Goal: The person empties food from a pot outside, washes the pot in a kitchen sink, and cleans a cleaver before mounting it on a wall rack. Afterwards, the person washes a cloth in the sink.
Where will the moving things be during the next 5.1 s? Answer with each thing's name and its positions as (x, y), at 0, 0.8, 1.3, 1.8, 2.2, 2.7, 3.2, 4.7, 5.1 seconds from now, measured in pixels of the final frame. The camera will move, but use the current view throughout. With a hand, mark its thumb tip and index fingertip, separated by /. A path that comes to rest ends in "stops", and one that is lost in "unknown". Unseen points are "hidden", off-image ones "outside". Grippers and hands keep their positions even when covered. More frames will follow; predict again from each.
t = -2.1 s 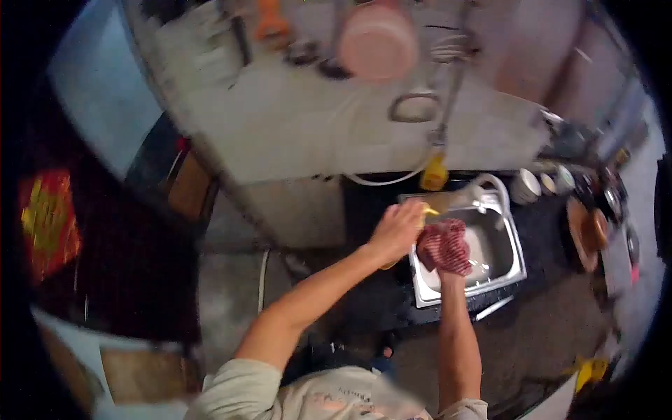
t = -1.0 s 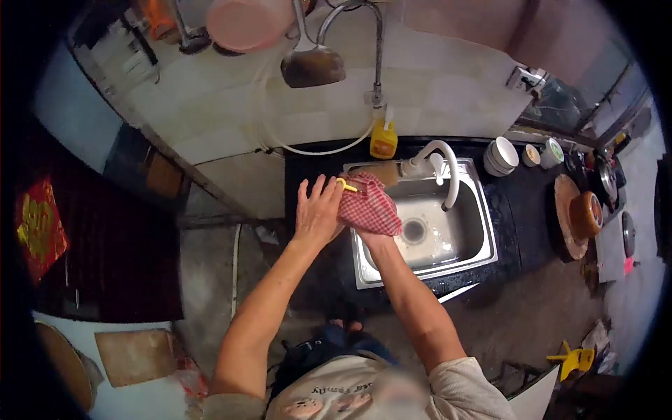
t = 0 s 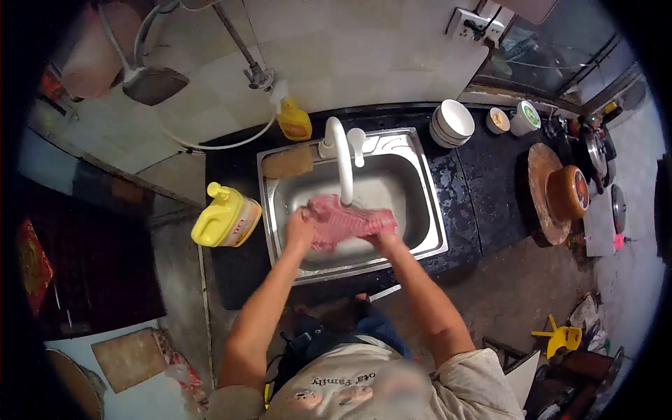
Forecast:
red and white checkered cloth: (344, 223) (371, 219) (360, 228) (370, 215) (367, 224) (368, 219) (369, 225) (359, 210) (321, 210)
left hand: (316, 213)/(314, 214) (380, 227)/(372, 224) (354, 216)/(352, 218) (377, 217)/(373, 218) (373, 214)/(368, 215) (382, 228)/(379, 228) (371, 215)/(368, 216) (326, 216)/(323, 215) (339, 223)/(337, 226)
right hand: (366, 223)/(360, 213) (367, 213)/(362, 215) (365, 207)/(363, 216) (369, 212)/(360, 216) (365, 210)/(356, 214) (367, 216)/(358, 218) (363, 213)/(359, 217) (398, 189)/(388, 190) (367, 221)/(363, 227)

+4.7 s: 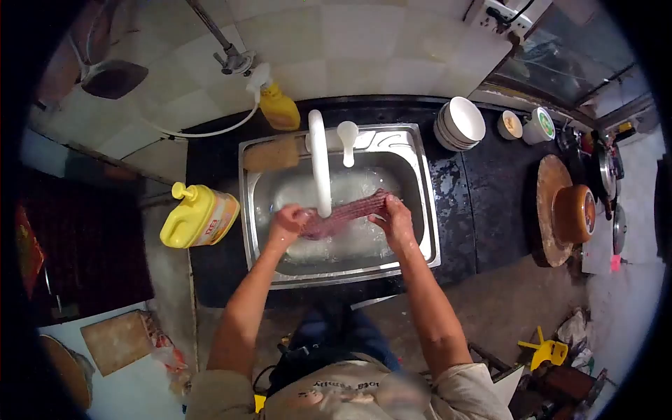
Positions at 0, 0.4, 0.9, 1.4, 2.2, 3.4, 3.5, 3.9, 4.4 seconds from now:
red and white checkered cloth: (344, 215) (305, 209) (344, 232) (334, 227) (345, 244) (336, 236) (324, 227) (355, 230) (342, 236)
left hand: (308, 218)/(306, 216) (323, 225)/(321, 228) (350, 218)/(343, 223) (317, 223)/(312, 221) (344, 219)/(341, 221) (317, 216)/(313, 213) (301, 218)/(297, 214) (365, 243)/(358, 238) (333, 220)/(328, 222)
right hand: (390, 196)/(379, 195) (354, 225)/(351, 229) (345, 205)/(334, 214) (354, 226)/(352, 229) (350, 223)/(339, 224) (355, 224)/(346, 228) (356, 228)/(350, 230) (358, 220)/(349, 223) (352, 220)/(346, 227)

